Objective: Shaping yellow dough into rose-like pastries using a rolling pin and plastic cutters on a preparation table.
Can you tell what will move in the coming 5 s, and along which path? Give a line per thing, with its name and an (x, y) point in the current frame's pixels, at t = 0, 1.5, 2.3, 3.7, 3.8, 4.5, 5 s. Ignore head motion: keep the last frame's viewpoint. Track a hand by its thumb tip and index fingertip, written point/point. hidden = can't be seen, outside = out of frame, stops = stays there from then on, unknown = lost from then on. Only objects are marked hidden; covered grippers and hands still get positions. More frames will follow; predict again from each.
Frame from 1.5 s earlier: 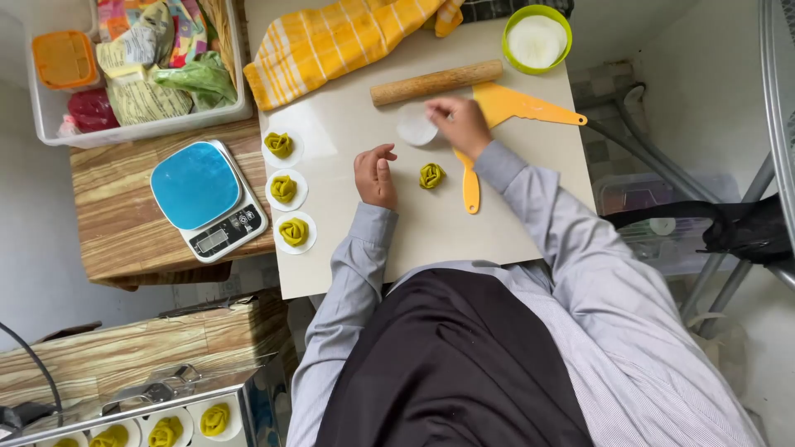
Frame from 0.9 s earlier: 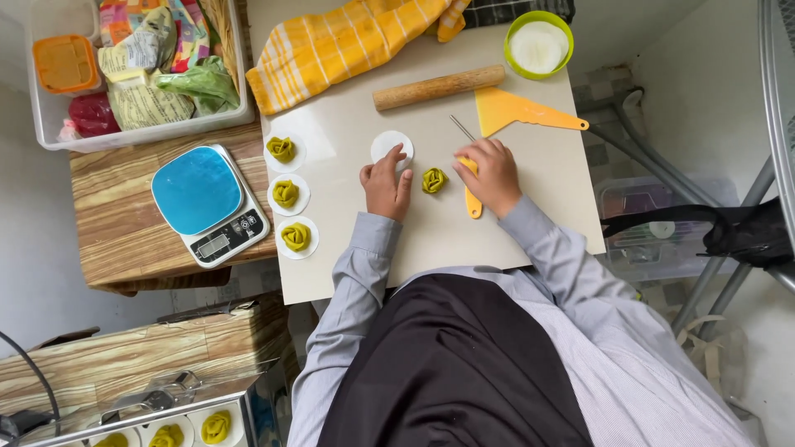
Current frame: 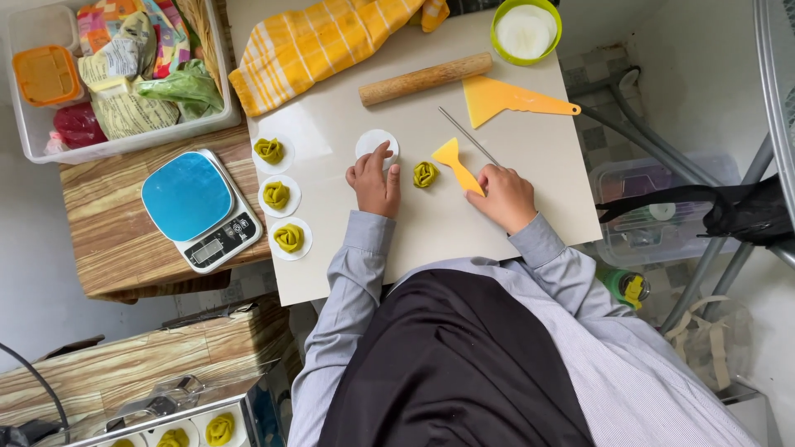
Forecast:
round white paper liner: (376, 148) (376, 148) (376, 148) (376, 148) (376, 148) (360, 195) (329, 243)
yellow dough rose: (425, 175) (419, 175) (419, 172) (373, 146) (373, 146) (358, 197) (328, 245)
small orange plastic scraper: (460, 169) (445, 155) (447, 156) (443, 158) (442, 158) stops
left hand: (394, 166)/(388, 144) (431, 195)/(413, 165) (423, 184)/(411, 163) (384, 172)/(366, 163) (391, 183)/(371, 166) (397, 242)/(366, 214) (378, 281)/(345, 259)
right hand: (470, 194)/(483, 188) (445, 140)/(445, 136) (456, 142)/(457, 137) stops

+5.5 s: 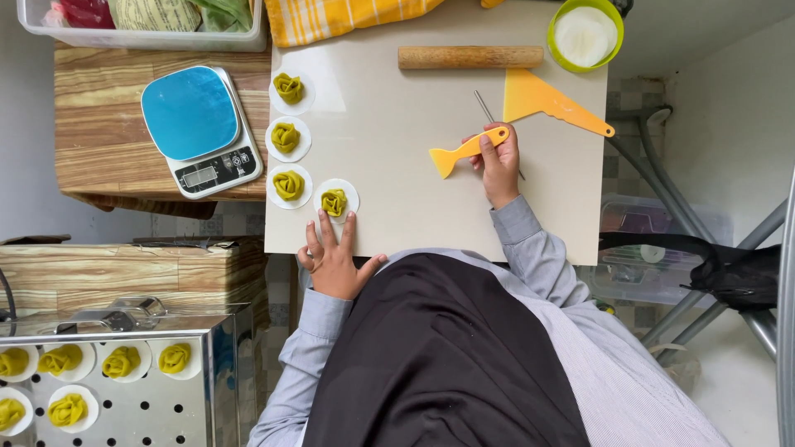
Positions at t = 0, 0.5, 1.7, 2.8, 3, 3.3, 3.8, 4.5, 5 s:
round white paper liner: (335, 200) (293, 231) stops
yellow dough rose: (333, 202) (291, 232) stops
small orange plastic scraper: (467, 149) (465, 149) (472, 149) (470, 119) stops
yellow checked towel: (352, 12) (352, 12) (352, 12) (352, 12) (352, 12) (352, 12) (352, 12) outside outside
left hand: (388, 259)/(351, 215) (355, 276)/(310, 240) (415, 201)/(388, 176) (402, 142)/(373, 120) (401, 141)/(373, 120) (401, 139)/(373, 119) stops
right hand: (485, 135)/(487, 129) (484, 134)/(486, 128) (489, 138)/(492, 131) (465, 146)/(473, 136) (461, 147)/(467, 136) (454, 141)/(458, 130) (432, 29)/(426, 30) (389, 12)/outside (379, 11)/(393, 3)

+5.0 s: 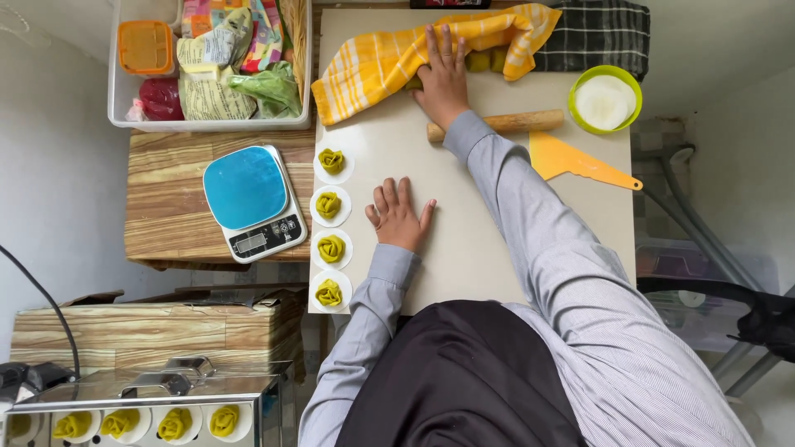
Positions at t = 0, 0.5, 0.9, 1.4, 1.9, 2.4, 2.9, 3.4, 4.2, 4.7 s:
yellow dough ball: (414, 83) (414, 87) (410, 134) (446, 206) (457, 227) (444, 232) (436, 227) (429, 222) stops
yellow checked towel: (422, 52) (421, 54) (435, 72) stops
left hand: (433, 202)/(404, 181) (433, 203)/(404, 182) (433, 202)/(400, 179) (447, 217)/(439, 194) (464, 232)/(461, 214) (459, 222)/(452, 228) (443, 216)/(450, 237) (438, 212)/(435, 213) (436, 225)/(444, 216) (441, 216)/(432, 208)
right hand: (409, 91)/(422, 83) (415, 94)/(424, 84) (412, 145)/(419, 133) (443, 219)/(450, 205) (461, 229)/(460, 219) (507, 242)/(506, 230) stops

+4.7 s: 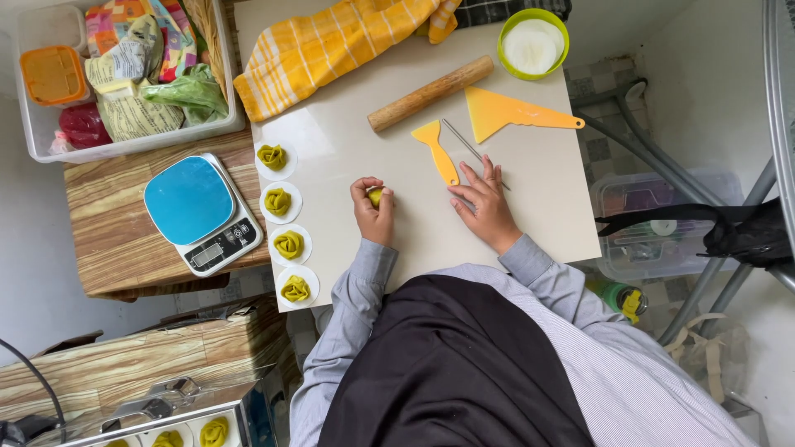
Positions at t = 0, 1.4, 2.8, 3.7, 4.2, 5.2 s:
left hand: (385, 191)/(374, 184) (385, 186)/(381, 175) (384, 190)/(397, 214) (370, 190)/(383, 183) (371, 188)/(391, 195) (389, 188)/(394, 196)

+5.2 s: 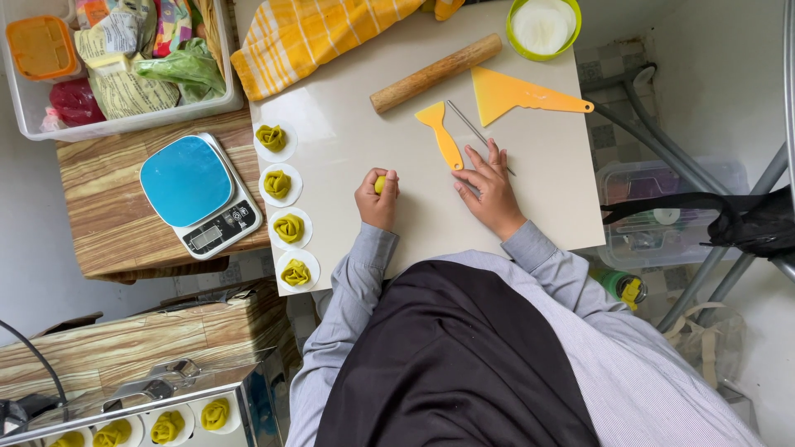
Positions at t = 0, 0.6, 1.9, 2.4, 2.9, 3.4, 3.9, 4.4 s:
small orange plastic scraper: (442, 135) (442, 135) (442, 131) (452, 124) stops
left hand: (391, 171)/(396, 180) (386, 172)/(382, 165) (369, 176)/(383, 167) (364, 177)/(369, 158) (368, 171)/(376, 165) (376, 169)/(375, 166) (381, 170)/(383, 164) (370, 170)/(382, 177)
right hand: (457, 184)/(455, 174) (457, 182)/(455, 173) (452, 188)/(453, 164) (452, 186)/(461, 158) stops

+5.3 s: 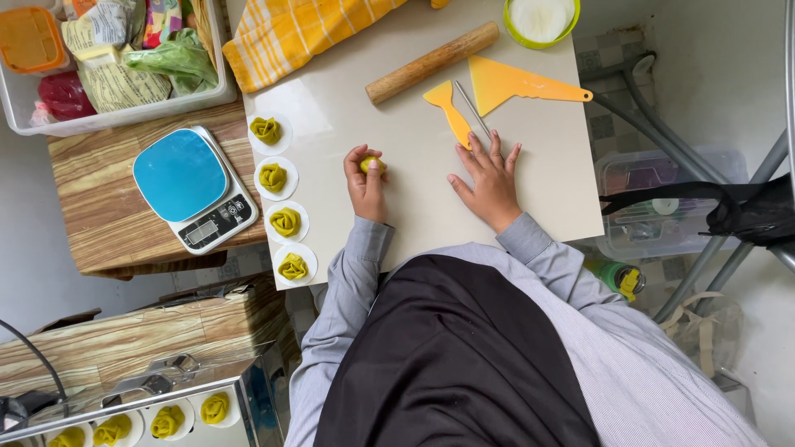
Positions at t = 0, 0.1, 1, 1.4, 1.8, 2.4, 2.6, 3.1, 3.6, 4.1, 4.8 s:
yellow dough ball: (369, 164) (372, 164) (370, 176) (369, 179) (369, 176) (372, 177) (374, 177) (373, 178) (376, 182) (374, 180) (383, 175)
left hand: (373, 163)/(365, 149) (380, 162)/(374, 150) (376, 164)/(382, 166) (376, 168)/(377, 163) (382, 164)/(374, 161) (384, 166)/(379, 162) (388, 162)/(380, 163) (383, 168)/(382, 161) (386, 162)/(378, 164) (380, 173)/(373, 153) (397, 163)/(394, 161)

